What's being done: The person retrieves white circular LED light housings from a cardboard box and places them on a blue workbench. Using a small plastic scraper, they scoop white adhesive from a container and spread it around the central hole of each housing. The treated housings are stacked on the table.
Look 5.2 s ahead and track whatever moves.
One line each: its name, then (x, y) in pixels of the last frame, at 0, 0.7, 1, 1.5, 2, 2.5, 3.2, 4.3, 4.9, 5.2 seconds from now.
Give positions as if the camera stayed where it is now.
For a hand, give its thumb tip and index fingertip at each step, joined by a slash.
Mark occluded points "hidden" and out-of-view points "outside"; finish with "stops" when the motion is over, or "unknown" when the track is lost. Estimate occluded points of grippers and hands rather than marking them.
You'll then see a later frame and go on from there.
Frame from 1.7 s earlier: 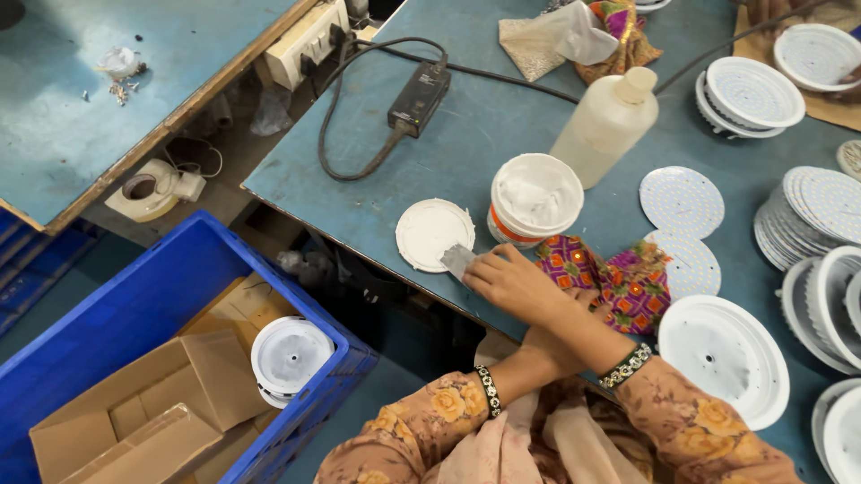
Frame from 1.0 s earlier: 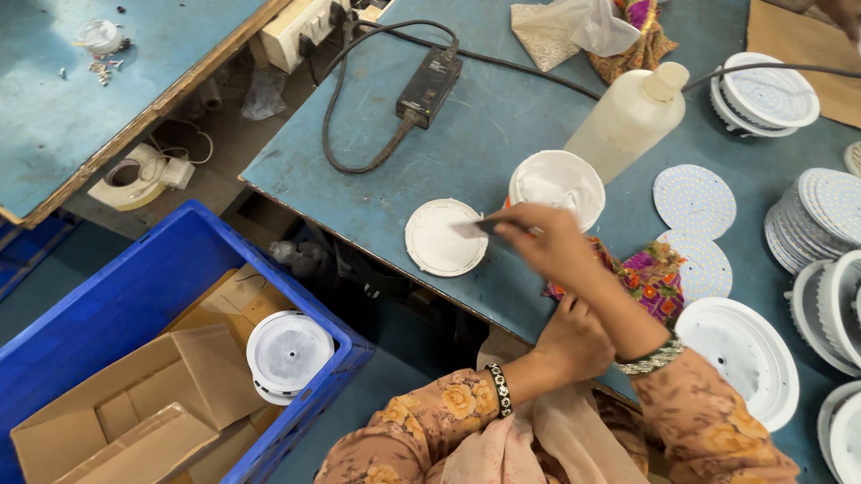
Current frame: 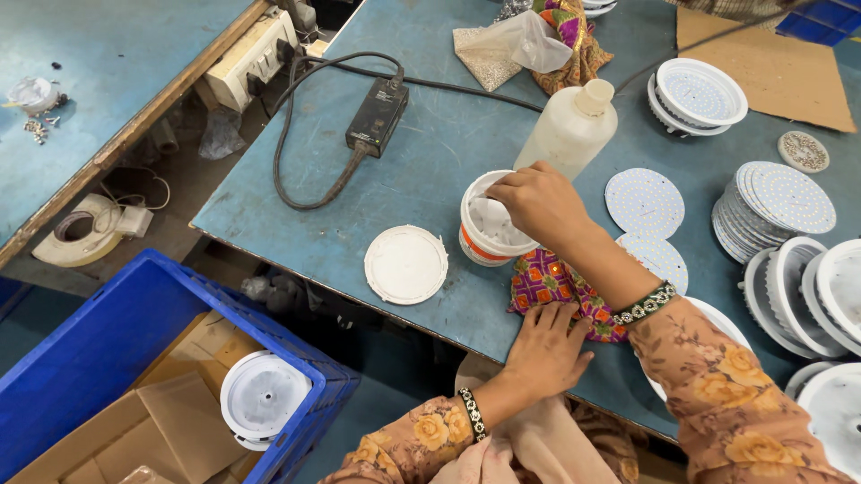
small flat gray scraper: (490, 196) (517, 209) (514, 222) (524, 219) (550, 203) (547, 230) (721, 376) (669, 353) (649, 355) (670, 335)
white round LED light housing: (700, 347) (700, 347) (700, 347) (700, 347) (700, 347) (700, 347) (700, 347) (684, 366) stops
left hand: (589, 357)/(584, 320) (587, 356)/(584, 319) (588, 355)/(584, 320) (589, 355)/(586, 320) (586, 354)/(584, 318) (585, 353)/(584, 315) (607, 329)/(601, 297) (622, 328)/(616, 310) stops
right hand: (512, 202)/(490, 195) (544, 211)/(531, 204) (537, 224)/(526, 213) (544, 219)/(532, 208) (556, 202)/(545, 192) (562, 219)/(552, 214) (732, 382)/(730, 365) (683, 381)/(672, 358) (660, 383)/(649, 358) (688, 361)/(677, 340)

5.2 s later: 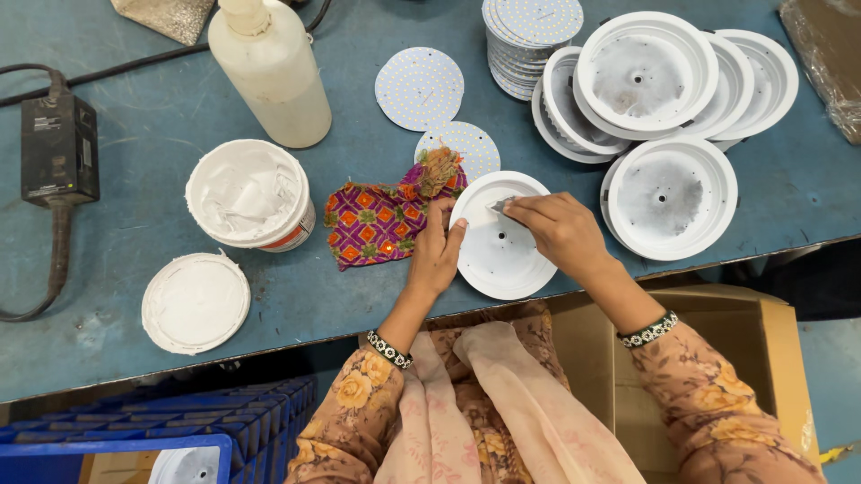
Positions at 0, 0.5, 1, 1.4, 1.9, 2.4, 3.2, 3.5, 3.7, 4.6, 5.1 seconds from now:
small flat gray scraper: (502, 206) (533, 226) (522, 225) (523, 241) (523, 267) (508, 221) (477, 229) (482, 256) (471, 239) (501, 239) (556, 234)
right hand: (529, 221)/(508, 208) (555, 242)/(538, 227) (546, 241)/(527, 229) (550, 255)/(533, 238) (548, 282)/(530, 264) (535, 233)/(514, 223) (496, 250)/(479, 233) (506, 271)/(484, 253) (499, 260)/(475, 245) (521, 251)/(502, 241) (566, 233)/(563, 223)

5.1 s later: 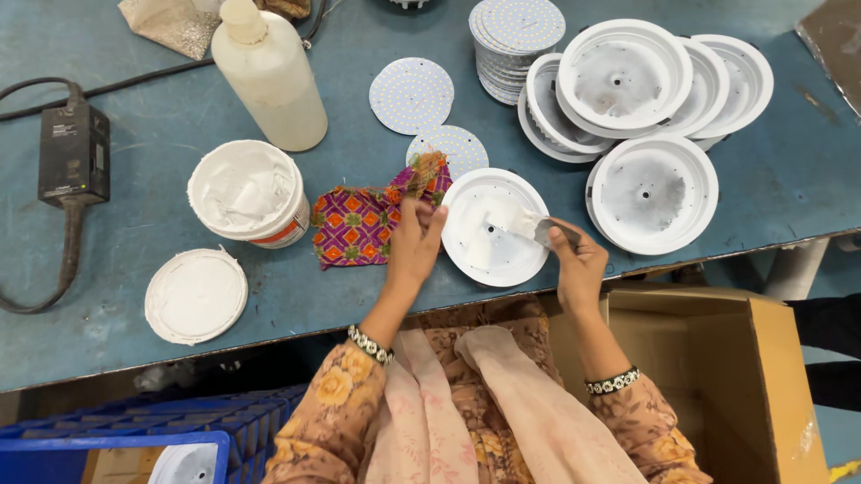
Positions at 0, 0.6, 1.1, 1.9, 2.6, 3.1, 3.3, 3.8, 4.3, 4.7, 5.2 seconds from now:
small flat gray scraper: (541, 230) (489, 233) (487, 229) (491, 226) (477, 259) (465, 267) (494, 250) (538, 249) (541, 256) (545, 259) (548, 260)
purple and orange patterned cloth: (377, 216) (377, 216) (377, 216) (377, 216) (377, 216) (377, 216) (377, 216) (340, 202) (383, 175) (382, 100) (322, 57)
white round LED light housing: (494, 227) (476, 241) (474, 240) (469, 231) (465, 229) (466, 230) (467, 232) (502, 267) (508, 256) (504, 267) (509, 273)
left hand: (445, 211)/(430, 215) (438, 227)/(436, 207) (437, 228)/(434, 209) (433, 224)/(427, 205) (431, 222)/(426, 203) (433, 222)/(426, 203) (434, 223)/(428, 208) (397, 195)/(367, 174) (422, 183)/(412, 143) (368, 94)/(380, 84) (429, 156)/(406, 102)
right hand: (550, 228)/(547, 220) (503, 257)/(493, 239) (507, 236)/(497, 224) (512, 243)/(498, 228) (500, 275)/(480, 260) (487, 282)/(468, 265) (512, 259)/(501, 247) (547, 251)/(547, 242) (552, 260)/(552, 250) (559, 261)/(555, 252) (565, 264)/(562, 255)

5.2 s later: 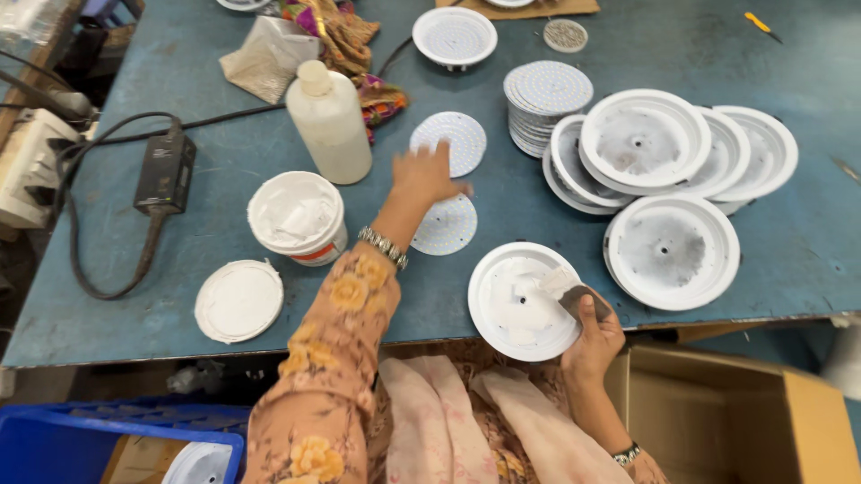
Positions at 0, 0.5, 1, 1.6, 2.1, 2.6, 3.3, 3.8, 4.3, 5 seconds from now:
small flat gray scraper: (570, 294) (573, 283) (548, 259) (548, 201) (479, 266) (448, 286) (466, 275) (458, 280) (466, 291) (482, 261)
white round LED light housing: (525, 300) (523, 295) (476, 317) (477, 272) (477, 248) stops
round flat LED board: (441, 222) (449, 217) (352, 295) (375, 241) (350, 254) (319, 264) (348, 236) (328, 245) (326, 247) (304, 269)
left hand: (462, 187)/(445, 138) (469, 233)/(441, 179) (350, 290)/(399, 228) (357, 248)/(404, 196) (364, 260)/(437, 199) (422, 295)/(421, 207) (383, 272)/(422, 201) (414, 297)/(431, 206) (407, 288)/(414, 212) (399, 297)/(438, 214)
right hand: (588, 300)/(586, 290) (587, 289)/(585, 279) (562, 262)/(561, 256) (572, 210)/(570, 202) (506, 288)/(502, 270) (470, 317)/(458, 299) (497, 297)/(487, 278) (489, 305)/(474, 286) (495, 310)/(478, 292) (505, 278)/(500, 259)

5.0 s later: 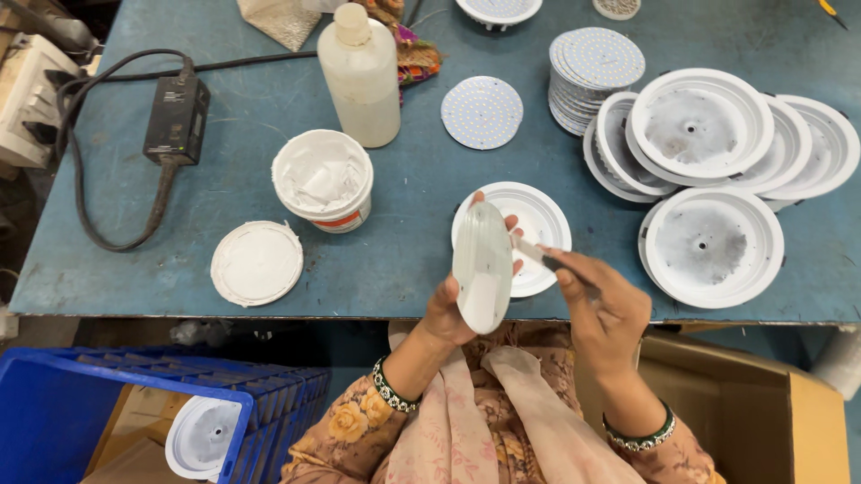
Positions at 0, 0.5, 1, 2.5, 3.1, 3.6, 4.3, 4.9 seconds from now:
small flat gray scraper: (533, 251) (469, 269) (395, 143) (332, 134) (343, 223) (348, 271) (404, 258) (397, 263)
round flat LED board: (483, 268) (462, 274) (392, 305) (354, 264) (357, 264) (373, 277) (392, 284) (408, 281)
left hand: (451, 285)/(479, 198) (436, 298)/(461, 211) (344, 320)/(394, 246) (285, 264)/(351, 220) (289, 258)/(358, 218) (310, 267)/(360, 221) (343, 286)/(386, 220) (366, 287)/(395, 221)
right hand: (556, 271)/(554, 251) (499, 297)/(487, 277) (424, 143)/(407, 129) (360, 132)/(344, 121) (380, 218)/(359, 210) (388, 291)/(353, 280) (433, 269)/(423, 258) (421, 283)/(414, 268)

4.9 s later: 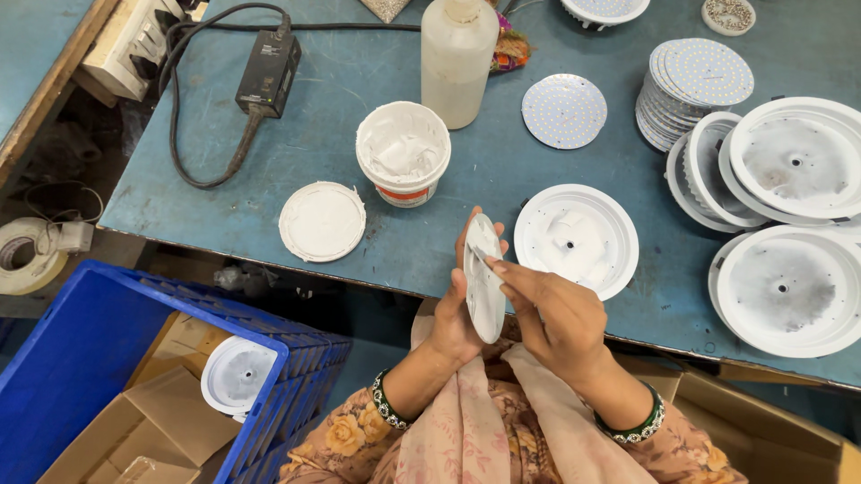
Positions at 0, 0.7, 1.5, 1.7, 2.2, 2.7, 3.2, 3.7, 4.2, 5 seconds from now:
small flat gray scraper: (486, 258) (489, 322) (511, 247) (510, 263) (523, 292) (513, 317) (519, 289) (541, 299) (531, 309) (530, 281)
round flat LED board: (484, 277) (471, 269) (484, 281) (481, 281) (476, 276) (473, 268) (485, 262) (491, 255) (494, 261) (516, 274)
left hand: (450, 276)/(476, 214) (430, 249)/(466, 210) (435, 251)/(493, 208) (435, 247)/(495, 210) (430, 244)/(482, 210) (432, 236)/(474, 203) (447, 233)/(482, 198) (451, 232)/(482, 196) (449, 236)/(486, 200) (479, 248)/(520, 205)
right hand: (505, 282)/(504, 266) (521, 331)/(514, 316) (544, 265)/(536, 253) (538, 282)/(530, 273) (553, 314)/(541, 303) (548, 334)/(536, 319) (552, 307)/(541, 294) (568, 318)/(561, 305) (565, 326)/(553, 313) (565, 307)/(560, 294)

